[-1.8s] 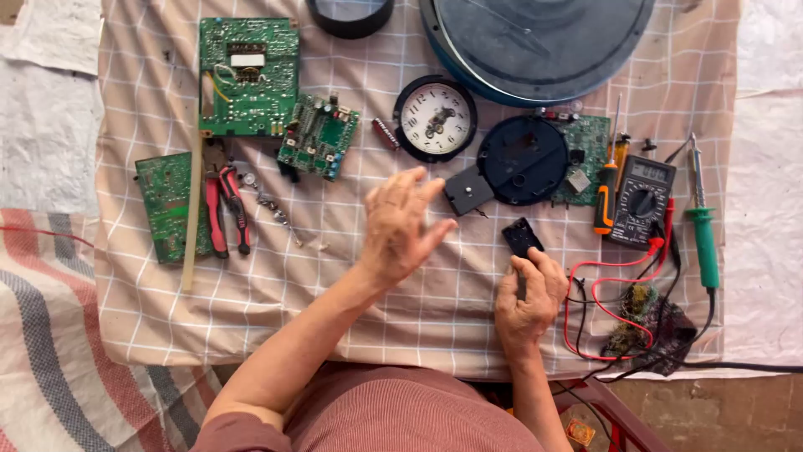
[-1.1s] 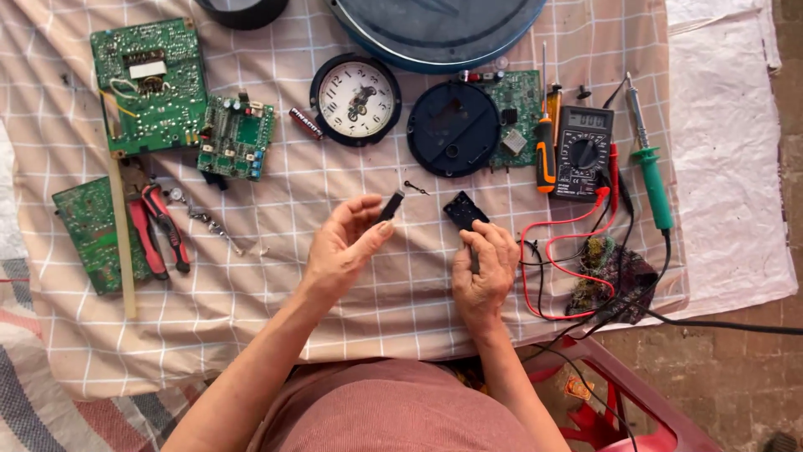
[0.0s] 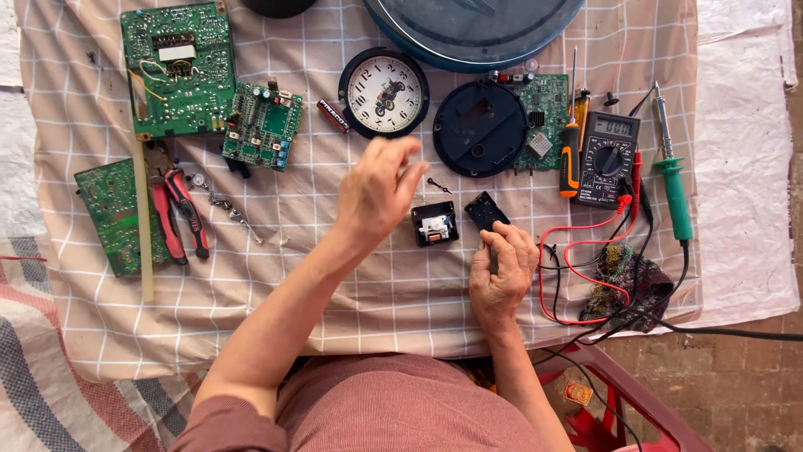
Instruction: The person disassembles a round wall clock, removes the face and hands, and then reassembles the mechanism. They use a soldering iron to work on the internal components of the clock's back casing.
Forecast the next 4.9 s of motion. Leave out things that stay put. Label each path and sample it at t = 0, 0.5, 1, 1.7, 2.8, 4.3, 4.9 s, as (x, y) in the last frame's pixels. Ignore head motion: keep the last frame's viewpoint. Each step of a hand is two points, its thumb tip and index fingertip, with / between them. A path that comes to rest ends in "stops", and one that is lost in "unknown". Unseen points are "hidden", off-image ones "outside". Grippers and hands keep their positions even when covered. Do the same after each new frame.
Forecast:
small black square clock mechanism: (435, 225) (435, 225) (435, 225) (506, 212) (521, 228) stops
round black clock back cover: (479, 129) (477, 151) (336, 201) (355, 201) (349, 201) (391, 198) (395, 195)
small black plastic mechanism cover: (486, 213) (486, 213) (486, 213) (529, 201) (540, 209) stops
left hand: (424, 166)/(416, 146) (450, 127)/(437, 122) (289, 189)/(279, 193) (326, 182)/(315, 186) (324, 184)/(313, 183) (340, 207)/(336, 191) (284, 50)/outside
right hand: (485, 240)/(484, 234) (486, 243)/(483, 234) (477, 243)/(478, 236) (486, 216)/(484, 209) (412, 209)/(419, 200) (419, 236)/(418, 235) (431, 237)/(427, 236)

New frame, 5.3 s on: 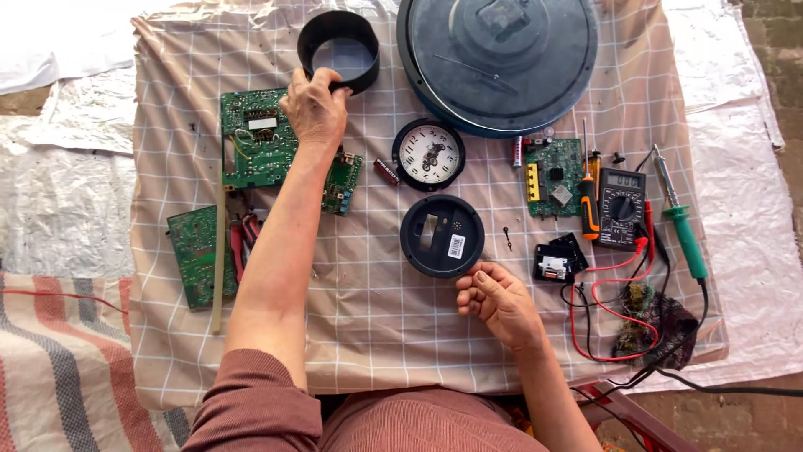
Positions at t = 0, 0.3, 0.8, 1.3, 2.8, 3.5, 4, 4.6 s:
round black clock back cover: (442, 236) (443, 235) (475, 229) (505, 77) (500, 87) (500, 87) hidden hidden
black ring clock housing with glass: (339, 53) (349, 105) (353, 256) (423, 273) (406, 240) stops
white clock face with black backing: (429, 154) (429, 154) (429, 154) (429, 154) (432, 150) (400, 258) (448, 293) (457, 307)
left hand: (346, 89)/(338, 78) (341, 156)/(336, 153) (341, 301)/(340, 289) (405, 304)/(408, 294) (412, 180)/(415, 179) (375, 291)/(384, 293) (415, 320)/(425, 325) (441, 316)/(428, 279)
right hand: (478, 276)/(471, 269) (483, 266)/(468, 269) (492, 261)/(495, 267) (514, 107)/(513, 120) (499, 253)/(499, 248) (455, 269)/(456, 252) (477, 300)/(473, 277) (482, 320)/(478, 302)

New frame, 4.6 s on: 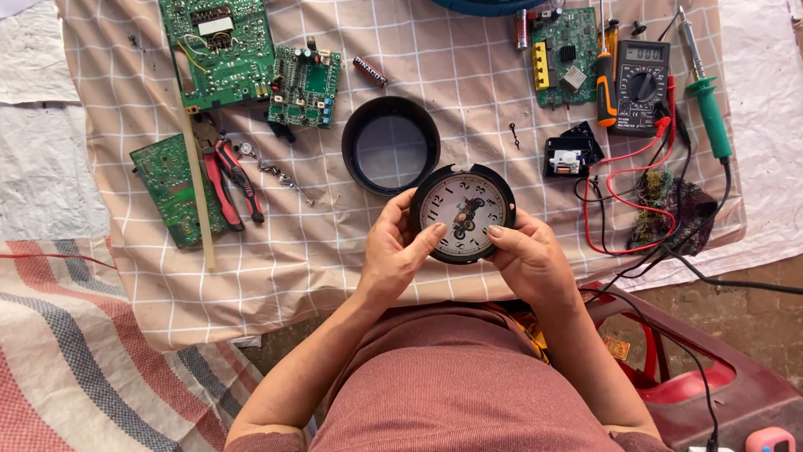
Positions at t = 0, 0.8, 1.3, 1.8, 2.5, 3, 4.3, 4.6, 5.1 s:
small black square clock mechanism: (566, 158) (566, 158) (566, 158) (566, 158) (566, 158) (571, 161) (488, 183) (477, 190) (480, 182)
white clock face with black backing: (462, 213) (486, 224) (490, 226) (490, 205) (456, 169) (458, 170) (465, 185) stops
left hand: (445, 225)/(426, 188) (467, 233)/(452, 211) (475, 230)/(457, 195) (486, 206)/(472, 162) (401, 141)/(481, 144) (409, 140)/(484, 145) (443, 158)/(490, 168) (451, 167)/(486, 152) (446, 170)/(476, 140)
right hand: (489, 226)/(484, 207) (484, 222)/(503, 213) (501, 241)/(509, 222) (481, 251)/(504, 215) (540, 166)/(592, 133) (550, 172)/(594, 136) (488, 224)/(503, 165) (473, 221)/(486, 167) (474, 206)/(492, 156)

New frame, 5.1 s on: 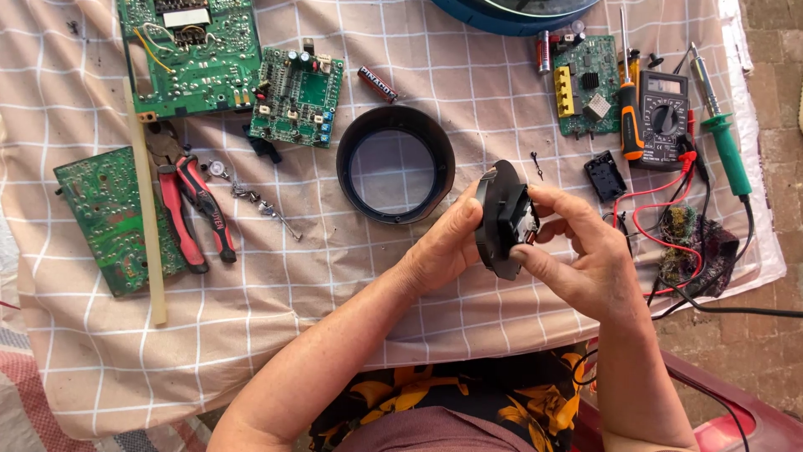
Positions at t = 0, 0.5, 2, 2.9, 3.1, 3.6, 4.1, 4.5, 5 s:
small black square clock mechanism: (518, 220) (516, 235) (520, 237) (525, 229) (523, 229) (524, 230) (526, 241) (527, 230) (522, 238)
white clock face with black backing: (499, 220) (497, 225) (500, 231) (504, 232) (504, 234) (505, 236) (505, 239) (506, 237) (499, 237)
left hand: (479, 204)/(506, 169) (466, 192)/(511, 199) (480, 209)/(518, 206) (497, 242)/(506, 175) (491, 237)/(508, 179) (483, 237)/(510, 184) (482, 227)/(516, 190) (487, 232)/(512, 187) (475, 212)/(519, 206)
right hand: (510, 249)/(534, 189) (510, 285)/(523, 201) (524, 273)/(542, 198) (518, 271)/(537, 204) (515, 274)/(540, 206) (519, 276)/(533, 199) (524, 276)/(540, 204) (529, 259)/(538, 207) (521, 279)/(540, 205)

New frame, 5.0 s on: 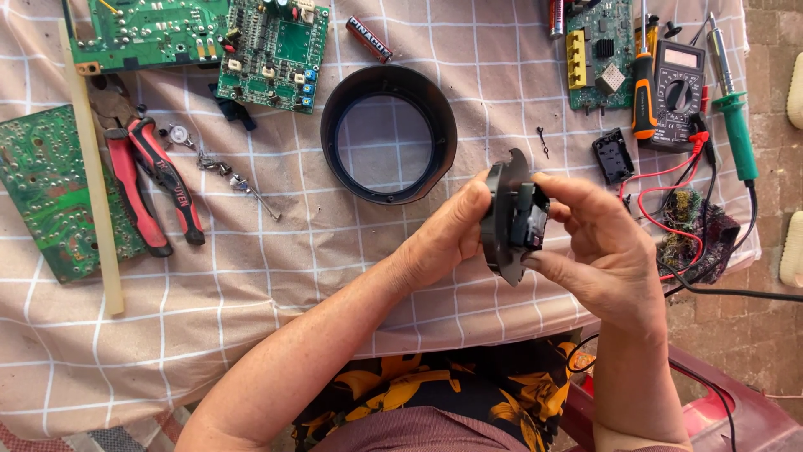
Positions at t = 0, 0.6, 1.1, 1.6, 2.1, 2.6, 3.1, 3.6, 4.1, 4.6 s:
small black square clock mechanism: (529, 218) (525, 226) (528, 210) (530, 217) (526, 208) (525, 197) (521, 217) (520, 217) (527, 221) (522, 224)
left hand: (482, 189)/(527, 184) (475, 189)/(522, 185) (487, 205)/(520, 162) (488, 210)/(529, 169) (476, 193)/(525, 177) (490, 184)/(524, 153) (473, 168)/(530, 190) (462, 185)/(517, 180) (479, 205)/(531, 179) (475, 204)/(528, 186)
right hand: (527, 263)/(551, 183) (531, 260)/(536, 208) (522, 250)/(537, 199) (529, 264)/(554, 207) (530, 259)/(550, 194) (533, 233)/(544, 184) (522, 258)/(542, 202) (530, 258)/(534, 211) (524, 263)/(537, 228) (526, 268)/(535, 241)

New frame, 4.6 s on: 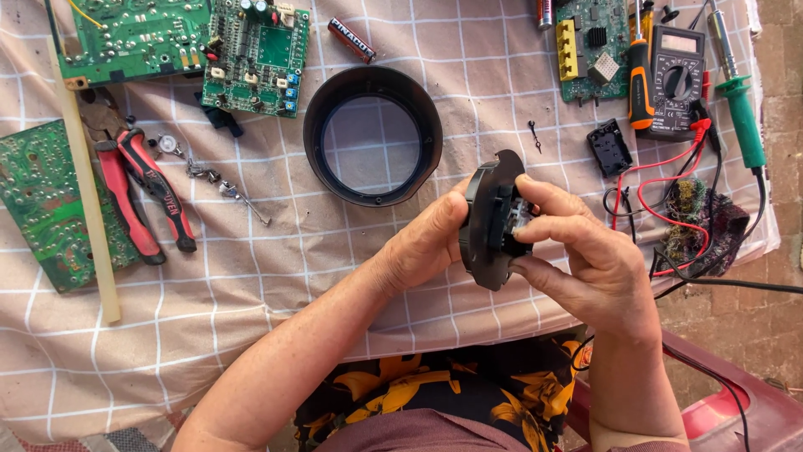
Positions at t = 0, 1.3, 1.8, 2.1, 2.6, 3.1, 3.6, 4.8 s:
small black square clock mechanism: (511, 221) (511, 201) (515, 194) (529, 202) (528, 201) (524, 203) (508, 199) (477, 164)
white clock face with black backing: (489, 220) (487, 203) (496, 204) (514, 210) (513, 215) (509, 212) (479, 204) (464, 176)
left hand: (458, 202)/(517, 181) (458, 211)/(506, 156) (477, 237)/(490, 139) (514, 291)/(500, 148) (516, 295)/(509, 155) (511, 291)/(497, 153) (435, 179)/(496, 184) (409, 161)/(476, 145)
right hand: (517, 265)/(523, 238) (518, 234)/(526, 196) (528, 229)/(536, 190) (566, 203)/(547, 194) (538, 202)/(539, 191) (542, 190)/(531, 191) (506, 243)/(512, 172) (494, 214)/(484, 133)

